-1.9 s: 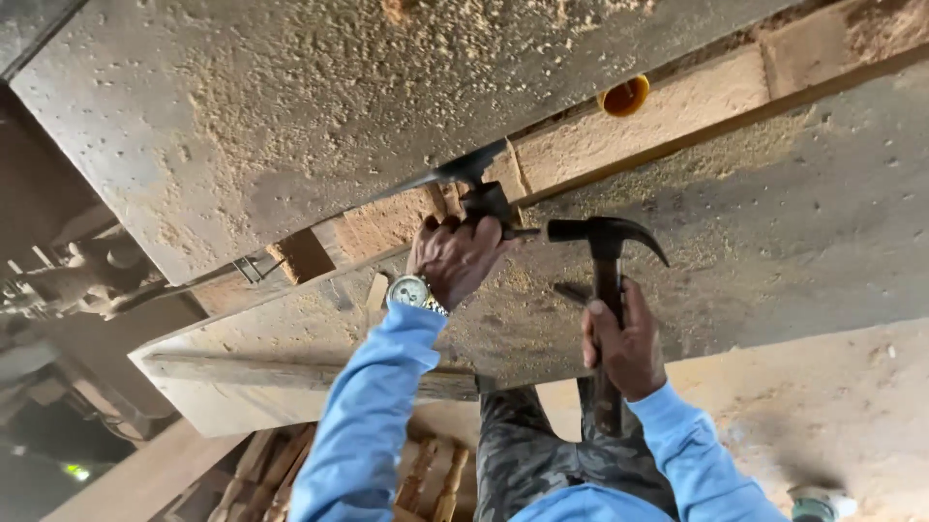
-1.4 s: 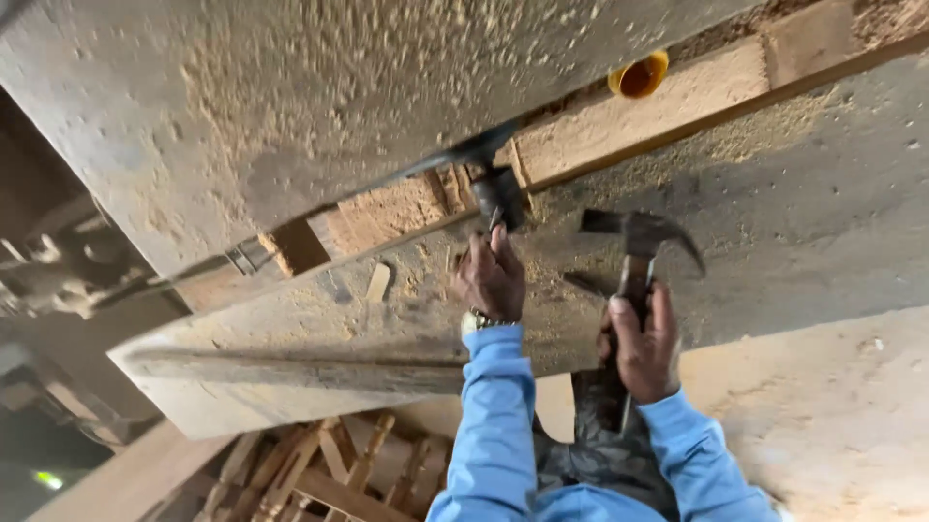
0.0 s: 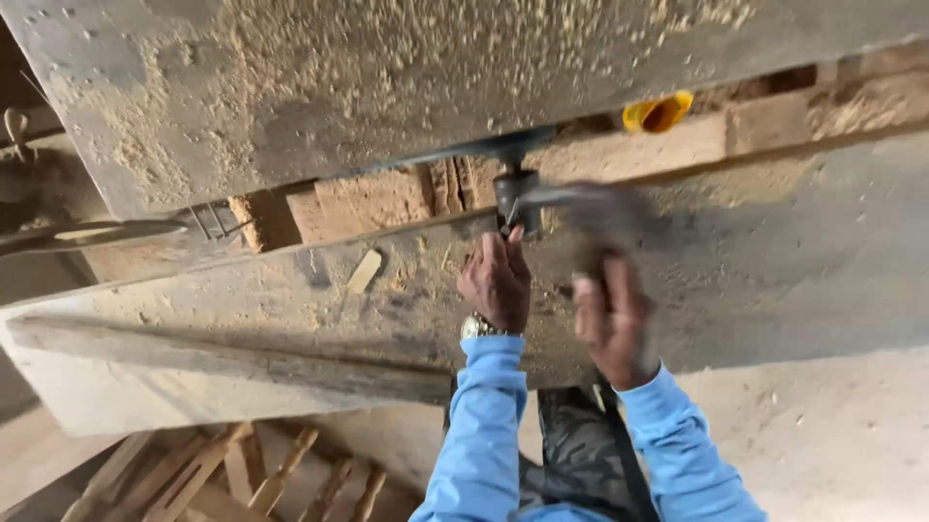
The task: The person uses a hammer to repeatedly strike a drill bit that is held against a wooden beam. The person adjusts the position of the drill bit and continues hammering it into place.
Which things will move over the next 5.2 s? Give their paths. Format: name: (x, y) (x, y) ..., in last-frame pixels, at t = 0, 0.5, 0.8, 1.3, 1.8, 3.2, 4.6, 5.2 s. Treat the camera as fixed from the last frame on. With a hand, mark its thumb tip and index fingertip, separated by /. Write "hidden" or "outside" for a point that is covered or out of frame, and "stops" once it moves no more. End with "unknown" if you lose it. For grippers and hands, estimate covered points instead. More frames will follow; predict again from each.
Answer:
claw hammer: (598, 246) (564, 238) (555, 228) (631, 263) (601, 296) (575, 302) (599, 284) (602, 260)
black cylindrical drill chuck: (517, 197) (517, 197) (517, 197) (522, 197) (520, 195) (509, 187) (507, 194) (497, 183)
left hand: (521, 230)/(508, 254) (511, 225)/(507, 253) (506, 229)/(504, 257) (509, 235)/(507, 186) (507, 225)/(500, 204) (494, 207)/(491, 203) (488, 215)/(483, 221) (491, 221)/(484, 210)
right hand: (586, 281)/(579, 274) (559, 265)/(580, 228) (556, 255)/(569, 214) (626, 280)/(606, 290) (590, 317)/(577, 328) (596, 296)/(611, 286) (637, 263)/(634, 243) (639, 229)/(672, 231)

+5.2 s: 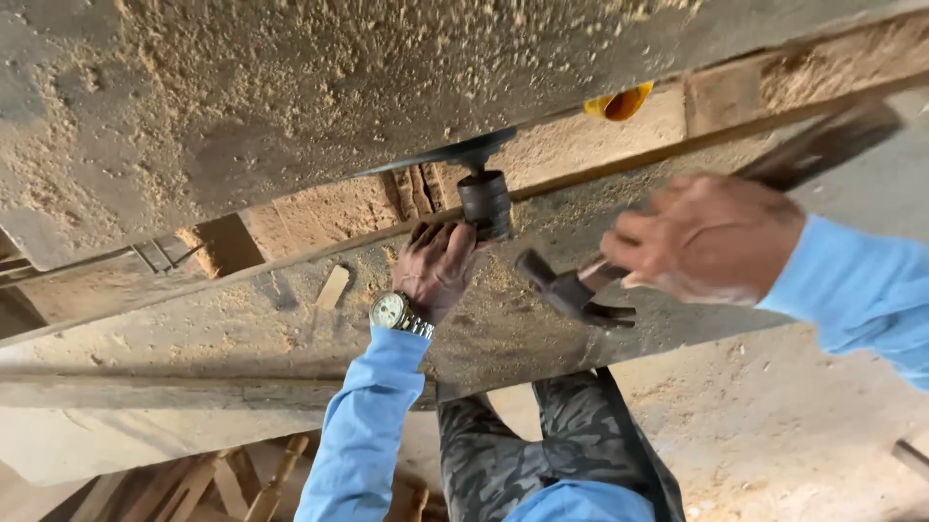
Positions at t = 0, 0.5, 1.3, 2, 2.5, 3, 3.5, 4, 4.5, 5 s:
claw hammer: (598, 274) (584, 250) (577, 245) (618, 263) (546, 293) (556, 282) (532, 267) (599, 256) (589, 347) (505, 341)
small metal chuck key: (483, 232) (471, 235) (473, 239) (474, 233) (472, 230) (475, 217) (461, 234) (473, 226) (483, 254) (487, 251)
left hand: (479, 237)/(471, 227) (474, 244)/(467, 241) (468, 246)/(467, 243) (465, 244)/(456, 247) (469, 242)/(465, 250) (481, 238)/(470, 253) (470, 245)/(463, 262) (462, 255)/(455, 204) (472, 227)/(485, 218) (467, 226)/(479, 216)
right hand: (633, 241)/(667, 243) (627, 220)/(630, 203) (638, 197)/(628, 193) (645, 274)/(646, 245) (573, 298)/(513, 317) (569, 285)/(509, 304) (545, 272)/(504, 300) (621, 267)/(573, 304) (594, 360)/(594, 331) (529, 367)/(520, 322)

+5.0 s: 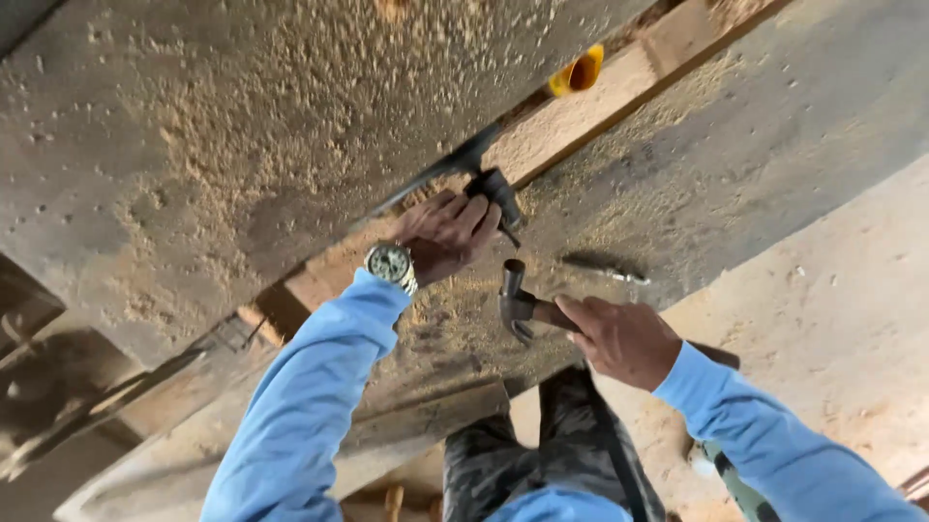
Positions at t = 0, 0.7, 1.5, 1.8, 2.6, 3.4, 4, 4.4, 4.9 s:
claw hammer: (552, 313) (558, 302) (584, 328) (574, 263) (587, 287) (589, 251) (658, 227) (697, 215) (697, 215)
small metal chuck key: (508, 233) (508, 231) (507, 223) (506, 216) (503, 215) (480, 210) (443, 268) (395, 339) (406, 348)
long twist drill bit: (605, 270) (605, 270) (605, 270) (605, 270) (605, 270) (605, 270) (605, 270) (605, 270) (532, 271)
black cylindrical drill chuck: (495, 196) (493, 194) (489, 194) (489, 186) (483, 189) (467, 184) stops
left hand: (483, 216)/(491, 204) (478, 212)/(484, 206) (480, 208)/(481, 204) (483, 208)/(480, 203) (472, 213)/(472, 210) (474, 210)/(457, 218) (443, 278)/(442, 277) (404, 352)/(399, 357) (429, 348)/(402, 353)
right hand: (582, 330)/(559, 292) (596, 325)/(563, 300) (616, 329)/(612, 321) (599, 281)/(563, 265) (624, 287)/(614, 284) (639, 241)/(595, 221) (668, 241)/(676, 220) (593, 289)/(597, 268) (526, 269)/(529, 260)

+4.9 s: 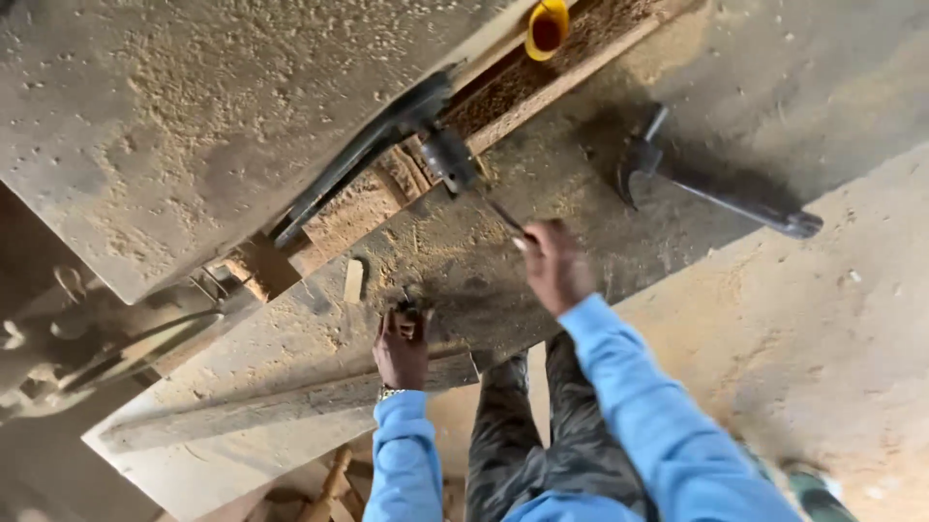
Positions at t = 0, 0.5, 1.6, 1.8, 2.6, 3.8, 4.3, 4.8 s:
claw hammer: (704, 186) (704, 186) (704, 186) (704, 186) (686, 263) (538, 251) (682, 176) (743, 185)
small metal chuck key: (406, 306) (410, 298) (399, 283) (406, 285) (459, 288) stops
long twist drill bit: (508, 220) (503, 200) (577, 206) (601, 215) (631, 222) stops
black cylindrical drill chuck: (449, 158) (449, 158) (449, 158) (449, 158) (449, 158) (449, 158) (449, 158) (465, 173)
left hand: (431, 310)/(407, 314) (434, 308)/(410, 318) (427, 300)/(399, 311) (433, 298)/(405, 308) (496, 191)/(464, 159) (432, 91)/(378, 9) (460, 137)/(426, 107) (492, 123)/(459, 138)
right hand: (527, 234)/(529, 224) (497, 215)/(505, 215) (568, 221)/(577, 222) (590, 230)/(611, 206) (707, 299)/(698, 318) (503, 263)/(474, 277) (665, 219)/(671, 231) (467, 200)/(500, 188)

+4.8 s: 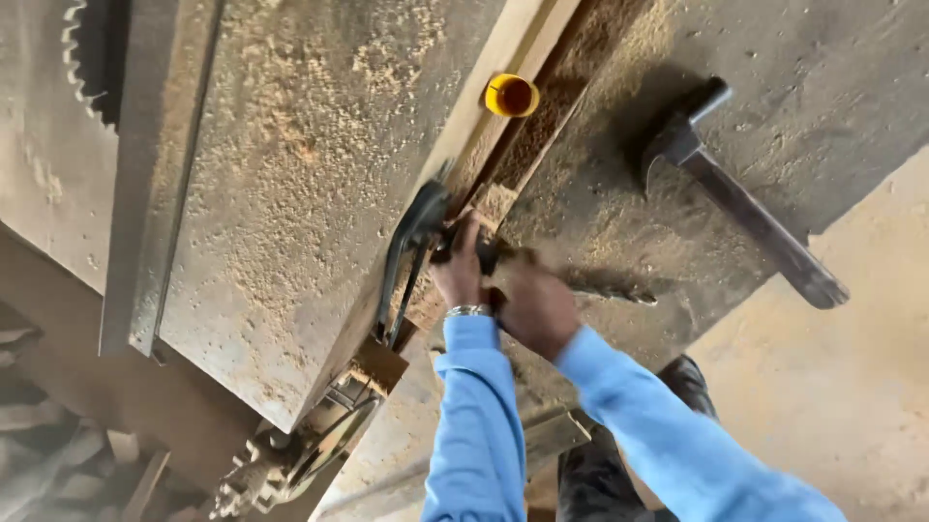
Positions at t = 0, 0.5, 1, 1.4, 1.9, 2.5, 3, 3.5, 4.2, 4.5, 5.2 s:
claw hammer: (737, 203) (737, 203) (744, 185) (554, 301) (555, 295) (706, 183) (718, 220) (708, 163) (619, 302) (614, 292) (564, 296)
black cylindrical drill chuck: (480, 254) (491, 235) (504, 237) (502, 234) (483, 225) (502, 240) (502, 244) (507, 225) (495, 209) (489, 215) (495, 224)
left hand: (474, 215)/(461, 228) (485, 244)/(484, 213) (489, 204)/(497, 196) (509, 196)/(500, 195) (469, 233)/(459, 219) (489, 200)/(484, 202) (517, 192)/(486, 203) (494, 194)/(481, 187) (478, 201)/(481, 179) (462, 207)/(462, 207) (466, 232)/(481, 193)
right hand: (486, 282)/(515, 255) (511, 261)/(511, 248) (751, 208)/(771, 203) (530, 320)/(528, 334) (559, 330)/(537, 337) (656, 217)/(715, 213) (493, 244)/(506, 234) (684, 177)/(735, 164) (560, 298)/(551, 321) (574, 292)/(569, 320) (564, 291)/(555, 312)

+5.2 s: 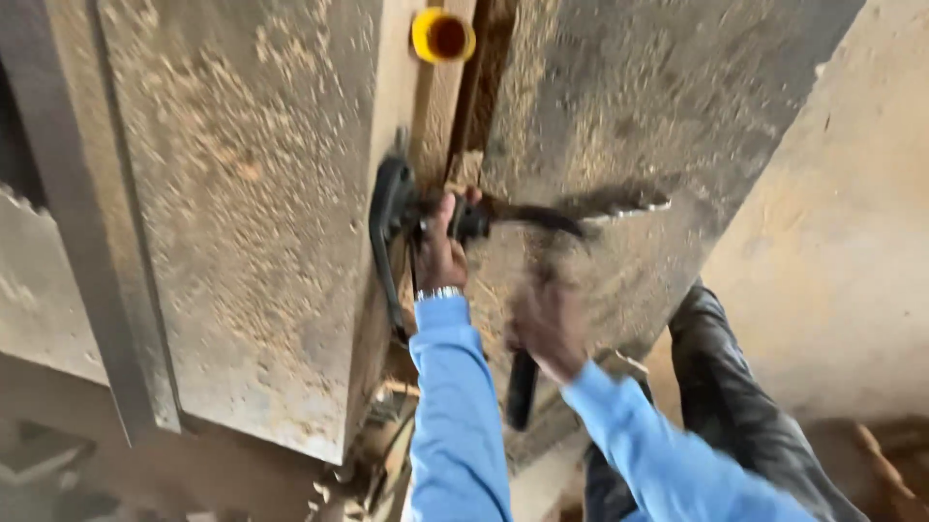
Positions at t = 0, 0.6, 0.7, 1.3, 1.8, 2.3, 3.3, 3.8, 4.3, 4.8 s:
claw hammer: (543, 273) (619, 295) (621, 278) (564, 285) (524, 270) (596, 271) (546, 292) (540, 281) (596, 134) (661, 116)
long twist drill bit: (617, 210) (617, 210) (617, 210) (617, 210) (617, 210) (617, 210) (617, 210) (617, 210) (617, 210) (569, 208)
black cylindrical drill chuck: (467, 219) (470, 237) (467, 214) (465, 234) (460, 227) (463, 240) (460, 256) (458, 239) (440, 247) (440, 236)
left hand: (449, 234)/(448, 192) (439, 220)/(437, 217) (445, 214)/(446, 206) (440, 233)/(433, 223) (448, 202)/(433, 199) (448, 275)/(435, 242) (446, 252)/(442, 237) (438, 218)/(429, 217) (403, 243)/(414, 265) (403, 216)/(424, 215)
right hand: (545, 267)/(543, 291) (599, 277)/(576, 329) (605, 281)/(579, 324) (544, 277)/(534, 323) (518, 277)/(510, 319) (574, 272)/(564, 300) (536, 292)/(525, 328) (523, 283)/(514, 308) (582, 136)/(601, 113) (554, 224)/(566, 226)

